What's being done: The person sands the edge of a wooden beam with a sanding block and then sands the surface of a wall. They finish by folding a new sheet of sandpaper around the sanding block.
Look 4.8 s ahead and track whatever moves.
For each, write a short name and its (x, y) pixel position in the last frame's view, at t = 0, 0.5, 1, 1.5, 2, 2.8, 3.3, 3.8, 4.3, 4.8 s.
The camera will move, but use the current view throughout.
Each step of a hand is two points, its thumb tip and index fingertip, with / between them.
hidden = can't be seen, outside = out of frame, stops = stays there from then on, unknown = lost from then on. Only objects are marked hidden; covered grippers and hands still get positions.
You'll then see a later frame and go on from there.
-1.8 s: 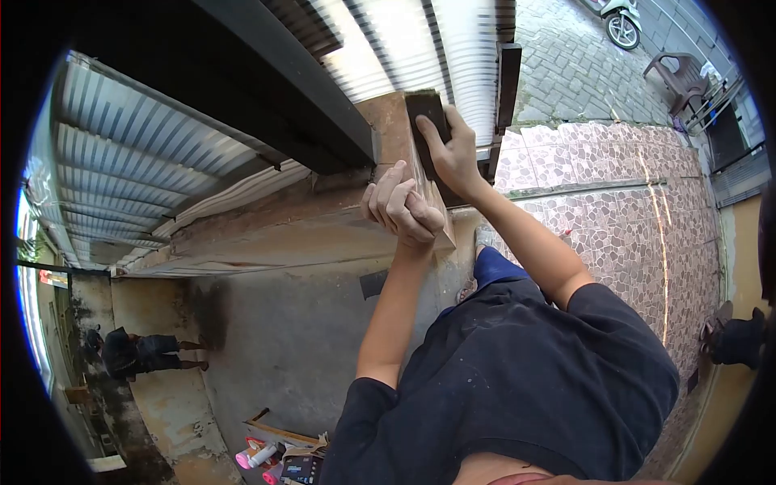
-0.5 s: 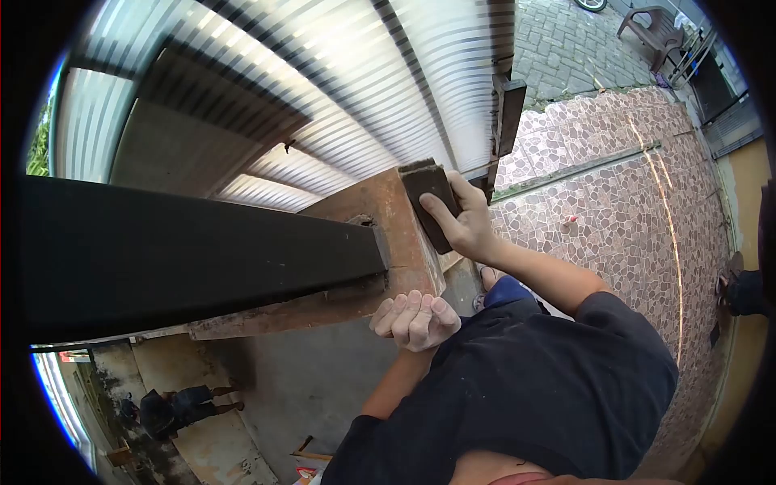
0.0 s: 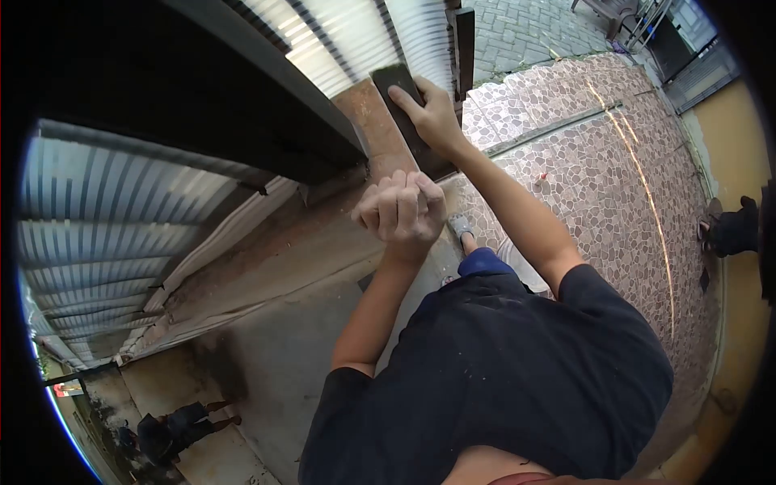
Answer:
dark sanding block: (407, 115) (419, 133) (430, 163) (459, 205) (471, 293) (396, 359) (385, 350) (385, 342) (371, 351) (341, 357)
left hand: (419, 178)/(416, 185) (411, 191)/(414, 176) (409, 184)/(413, 175) (409, 192)/(411, 175) (430, 297)/(419, 290) (394, 367)/(397, 360) (387, 357)/(384, 345) (394, 350)/(387, 339) (376, 358)/(379, 351) (346, 358)/(354, 357)
right hand: (394, 91)/(398, 96) (406, 115)/(408, 121) (414, 122)/(410, 120) (441, 182)/(437, 178) (471, 272)/(456, 287) (395, 357)/(396, 347) (392, 360)/(387, 339) (378, 341)/(383, 329) (365, 348)/(369, 342) (332, 358)/(340, 354)

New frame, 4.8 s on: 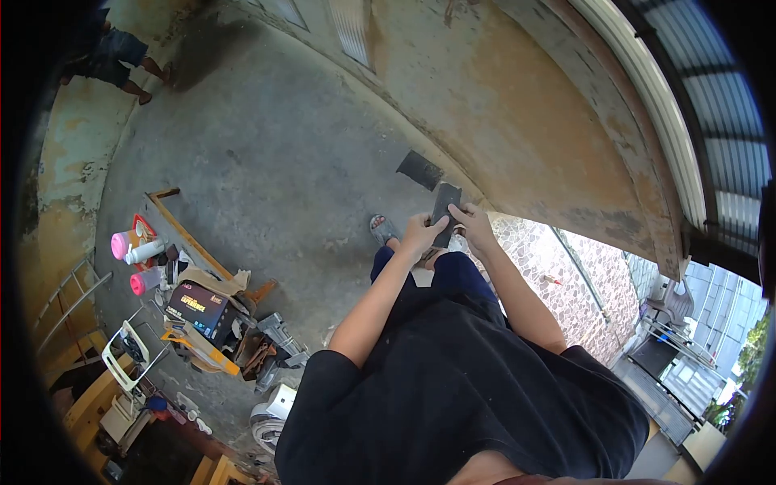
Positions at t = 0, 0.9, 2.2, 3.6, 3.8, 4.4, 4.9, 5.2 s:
dark sanding block: (445, 212) (404, 185) (398, 193) (538, 217) (530, 229) (512, 288) (528, 338) (537, 347)
black sandpaper sheet: (420, 170) (420, 170) (426, 180) (511, 183) (513, 192) (507, 247) (520, 296) (527, 306)
left hand: (447, 218)/(443, 224) (405, 187)/(404, 195) (398, 195)/(399, 203) (514, 218)/(511, 209) (513, 231)/(507, 222) (504, 289)/(497, 278) (527, 338)/(518, 331) (538, 351)/(529, 344)
right hand: (450, 206)/(450, 210) (417, 183)/(424, 182) (421, 182)/(427, 183) (537, 228)/(534, 216) (532, 238)/(530, 226) (521, 300)/(525, 286) (536, 347)/(537, 335) (541, 356)/(540, 345)

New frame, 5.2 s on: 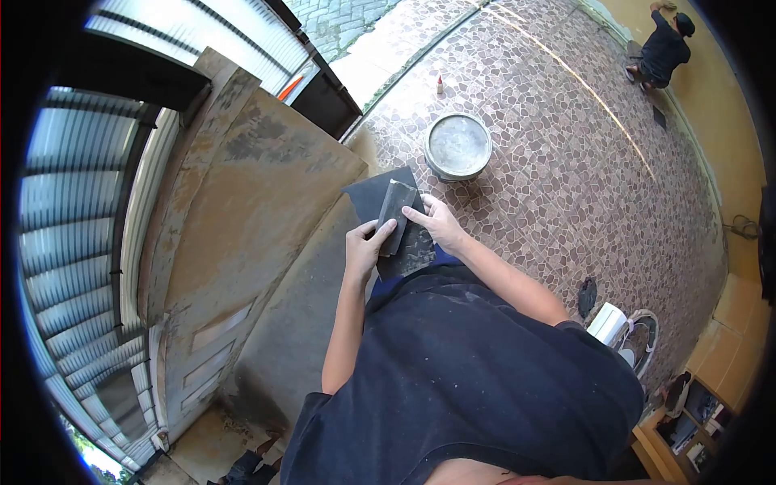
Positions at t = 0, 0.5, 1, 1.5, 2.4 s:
dark sanding block: (395, 217) (407, 198) (429, 147) (396, 120) (451, 93)
black sandpaper sheet: (376, 207) (389, 187) (414, 134) (378, 112) (433, 87)
left hand: (393, 222)/(394, 226) (407, 203)/(406, 209) (425, 152)/(422, 154) (392, 123)/(396, 130) (455, 94)/(445, 101)
right hand: (406, 209)/(404, 202) (425, 180)/(425, 163) (451, 132)/(459, 122) (432, 107)/(426, 114) (476, 88)/(471, 93)

